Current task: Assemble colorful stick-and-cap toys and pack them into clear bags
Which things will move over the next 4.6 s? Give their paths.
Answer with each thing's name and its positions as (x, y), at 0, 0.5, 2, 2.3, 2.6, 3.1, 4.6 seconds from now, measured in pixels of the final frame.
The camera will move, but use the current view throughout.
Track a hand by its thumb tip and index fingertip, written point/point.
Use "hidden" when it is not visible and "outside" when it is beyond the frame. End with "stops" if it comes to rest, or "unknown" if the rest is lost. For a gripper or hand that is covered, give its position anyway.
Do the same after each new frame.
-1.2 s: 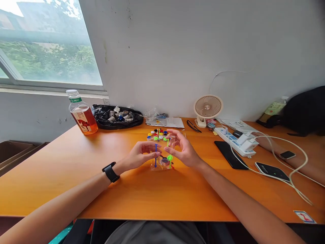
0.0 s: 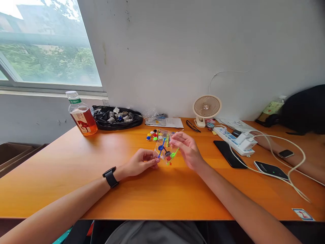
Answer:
clear plastic bag of colorful stick-and-cap toys: (167, 150) (167, 148) (161, 168) (160, 167) (159, 165) (160, 167) (160, 171)
left hand: (161, 162)/(159, 165) (160, 162)/(161, 143) (157, 152)/(154, 153) (154, 149)/(154, 146) (150, 146)/(152, 145) (153, 149)/(152, 146) (155, 150)/(155, 149)
right hand: (171, 140)/(173, 140) (172, 140)/(172, 144) (164, 150)/(165, 145) (166, 148)/(164, 145) (168, 146)/(164, 145) (166, 148)/(167, 147) (163, 150)/(164, 150)

